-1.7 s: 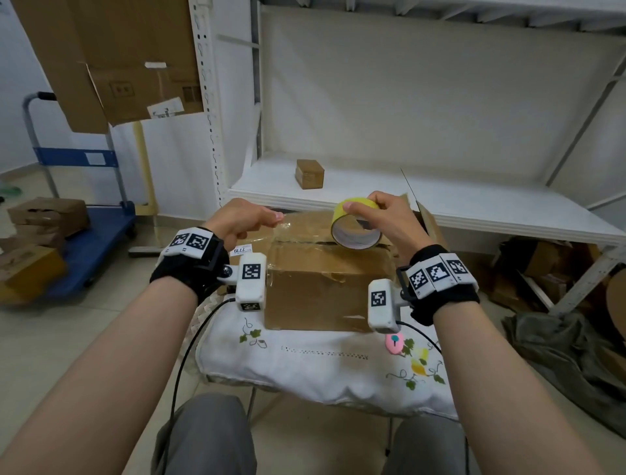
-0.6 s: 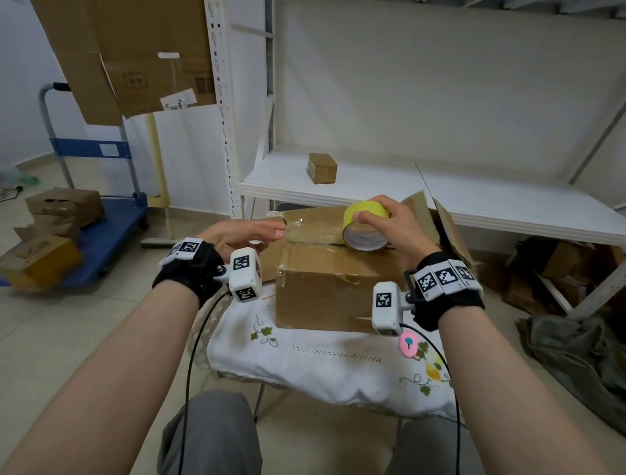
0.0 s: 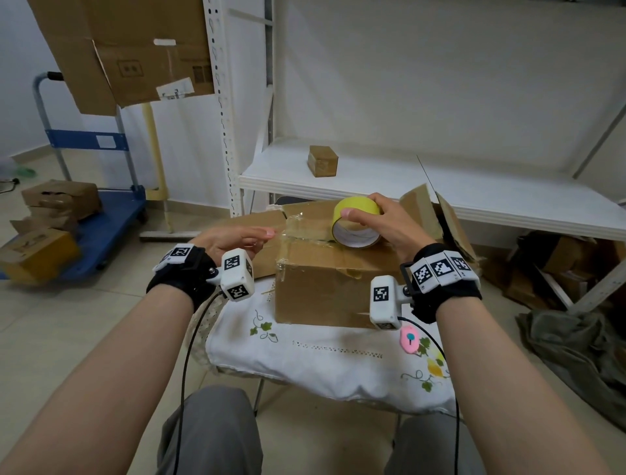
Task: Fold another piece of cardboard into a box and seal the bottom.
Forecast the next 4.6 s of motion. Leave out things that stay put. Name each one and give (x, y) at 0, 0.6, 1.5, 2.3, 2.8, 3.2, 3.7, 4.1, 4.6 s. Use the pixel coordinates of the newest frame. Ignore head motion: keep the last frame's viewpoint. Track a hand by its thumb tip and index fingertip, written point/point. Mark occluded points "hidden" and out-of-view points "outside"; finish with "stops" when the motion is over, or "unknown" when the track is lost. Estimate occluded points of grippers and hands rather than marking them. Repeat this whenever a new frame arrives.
yellow tape roll: (356, 221) (355, 220) (357, 221) (352, 222) (346, 221) (374, 222) (384, 224) (380, 223) (375, 222)
left hand: (271, 236)/(275, 232) (281, 255)/(284, 244) (293, 214)/(296, 204) (309, 238)/(312, 231) (319, 240)/(322, 232) (325, 237)/(323, 231) (333, 241)/(336, 237) (341, 241)/(339, 240) (349, 244)/(348, 238)
right hand: (342, 209)/(354, 209) (342, 222)/(350, 208) (372, 235)/(362, 212) (361, 230)/(359, 210) (357, 228)/(353, 203) (393, 226)/(371, 188) (401, 239)/(385, 204) (387, 231)/(387, 213) (382, 227)/(377, 217)

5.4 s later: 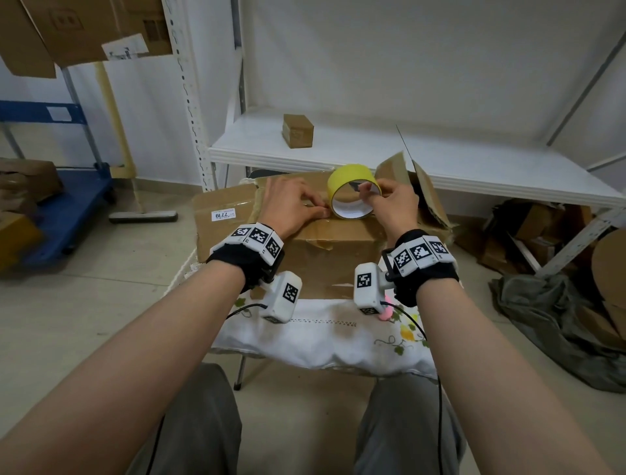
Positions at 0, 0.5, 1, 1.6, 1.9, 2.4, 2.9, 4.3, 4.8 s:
yellow tape roll: (353, 191) (392, 190) (386, 190) (393, 195) (392, 195) (403, 196) (416, 204) (405, 231) (404, 231)
small pink cutter: (386, 309) (386, 309) (386, 309) (386, 309) (386, 309) (386, 309) (386, 309) (388, 308) (399, 299)
plain brown cardboard box: (320, 244) (318, 243) (324, 241) (322, 241) (321, 242) (321, 243) (323, 243) (332, 251) (333, 250)
left hand: (335, 211)/(326, 208) (332, 209)/(325, 206) (355, 207)/(352, 202) (358, 212)/(354, 205) (358, 211)/(354, 206) (358, 210)/(354, 207) (360, 213)/(371, 208) (402, 240)/(385, 217) (400, 240)/(386, 211)
right hand: (362, 186)/(362, 186) (408, 188)/(405, 169) (372, 204)/(386, 202) (393, 202)/(404, 191) (400, 199)/(408, 187) (416, 198)/(421, 186) (433, 207)/(434, 194) (380, 301)/(386, 292) (391, 293)/(390, 286)

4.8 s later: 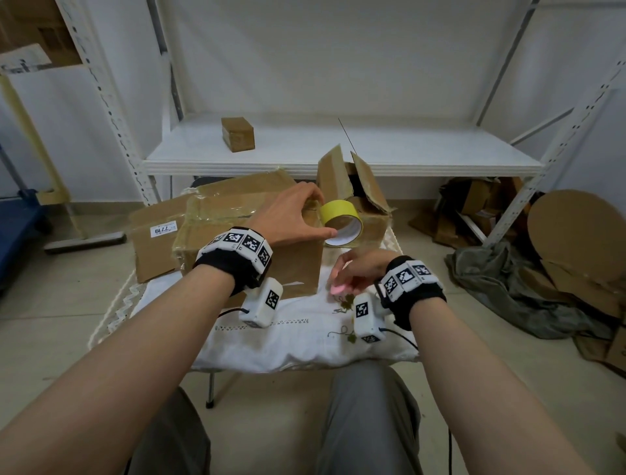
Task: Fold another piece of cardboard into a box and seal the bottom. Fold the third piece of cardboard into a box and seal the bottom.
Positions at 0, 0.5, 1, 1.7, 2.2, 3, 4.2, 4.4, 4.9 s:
yellow tape roll: (340, 221) (339, 221) (339, 223) (334, 221) (335, 222) (339, 222) (358, 243) (356, 245) (354, 266)
small pink cutter: (339, 289) (357, 205) (336, 198) hidden hidden (360, 261) (352, 277) (352, 277) hidden
left hand: (336, 231)/(321, 204) (335, 232)/(321, 202) (335, 233)/(320, 189) (335, 233)/(321, 188) (336, 233)/(322, 189) (336, 233)/(324, 212) (334, 228)/(320, 226) (335, 228)/(320, 228) (273, 152)/(275, 151)
right hand: (339, 284)/(337, 277) (358, 207)/(346, 209) (339, 199)/(334, 203) (332, 195)/(328, 204) (333, 201)/(327, 205) (360, 250)/(360, 247) (346, 233)/(367, 230) (348, 246)/(369, 240) (339, 207)/(339, 210)

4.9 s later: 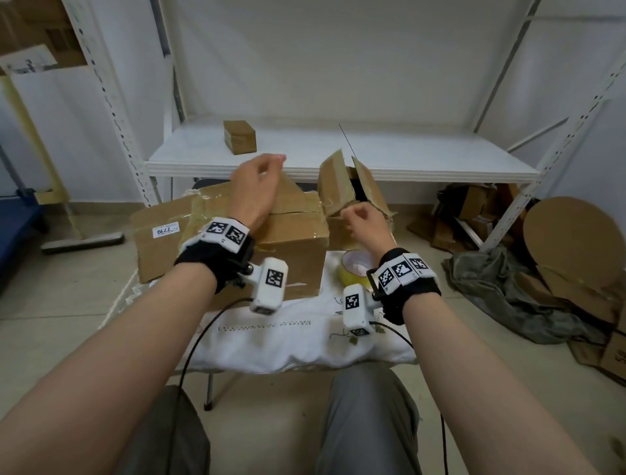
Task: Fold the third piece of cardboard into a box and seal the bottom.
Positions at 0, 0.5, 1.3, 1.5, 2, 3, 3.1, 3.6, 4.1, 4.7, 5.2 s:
plain brown cardboard box: (269, 245) (259, 248) (249, 205) (239, 191) (255, 234) (239, 228) (244, 225) (252, 196) (272, 186) (286, 202) (285, 196)
left hand: (279, 155)/(281, 154) (213, 206)/(218, 218) (166, 132)/(186, 175) (181, 139)/(196, 163) (218, 208)/(199, 196) (159, 176)/(178, 180) (175, 177)/(185, 174) (234, 188)/(237, 201) (249, 183)/(260, 199) (263, 195)/(271, 203) (232, 203)/(233, 216)
right hand: (342, 210)/(342, 213) (309, 208)/(319, 195) (338, 140)/(320, 169) (330, 139)/(310, 175) (310, 201)/(314, 206) (291, 211)/(296, 226) (295, 211)/(296, 228) (285, 210)/(291, 212) (297, 192)/(306, 207) (296, 188)/(321, 202) (293, 231)/(296, 237)

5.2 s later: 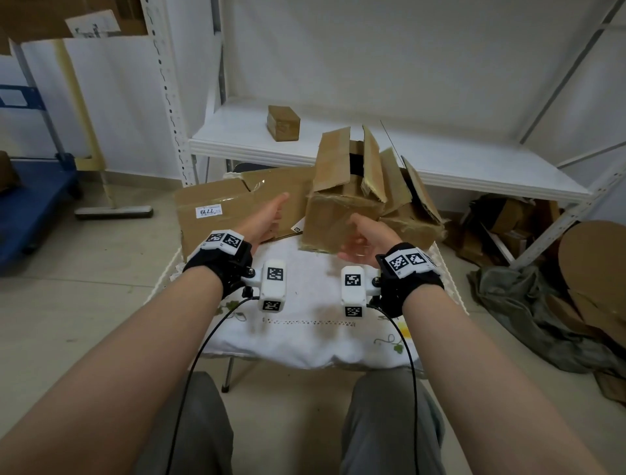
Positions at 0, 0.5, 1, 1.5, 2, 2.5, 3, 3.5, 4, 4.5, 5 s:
cardboard box with white shipping labels: (250, 206) (244, 207) (244, 205) (237, 180) (192, 165) (156, 150) (231, 145) (275, 180) (286, 193) (291, 208) (297, 246)
left hand: (287, 192)/(282, 205) (215, 216)/(190, 225) (205, 218)/(190, 226) (187, 195)/(189, 194) (132, 186)/(124, 181) (75, 209)/(69, 203) (120, 228)/(124, 219) (137, 205)/(144, 201) (164, 181)/(143, 197) (145, 169)/(167, 181) (157, 189)/(151, 208)
right hand: (344, 227)/(346, 234) (286, 231)/(290, 234) (286, 232)/(285, 238) (283, 239)/(294, 223) (282, 235)/(285, 239) (248, 192)/(245, 199) (397, 161)/(408, 183) (427, 201)/(404, 207) (433, 216)/(404, 230) (408, 216)/(379, 233) (412, 233)/(404, 259)

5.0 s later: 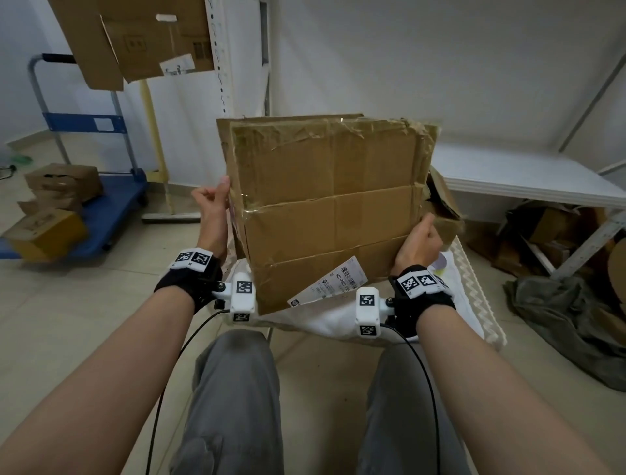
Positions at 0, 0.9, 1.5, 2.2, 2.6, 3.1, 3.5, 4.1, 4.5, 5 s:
cardboard box with white shipping labels: (328, 211) (368, 236) (364, 237) (359, 252) (362, 253) (364, 250) (364, 250) (339, 216) (348, 181) (349, 185)
left hand: (226, 179)/(220, 194) (289, 193)/(275, 168) (319, 219)/(312, 179) (326, 212)/(324, 212) (366, 268)/(356, 220) (361, 261)/(349, 219) (360, 263)/(343, 214) (320, 195)/(301, 176) (312, 180)/(307, 189) (313, 175)/(306, 188)
right hand: (426, 217)/(418, 236) (463, 254)/(451, 256) (469, 185)/(447, 192) (423, 210)/(438, 197) (437, 203)/(441, 209) (451, 247)/(431, 260) (459, 236)/(433, 257) (448, 204)/(414, 218) (420, 181)/(381, 184) (425, 171)/(361, 183)

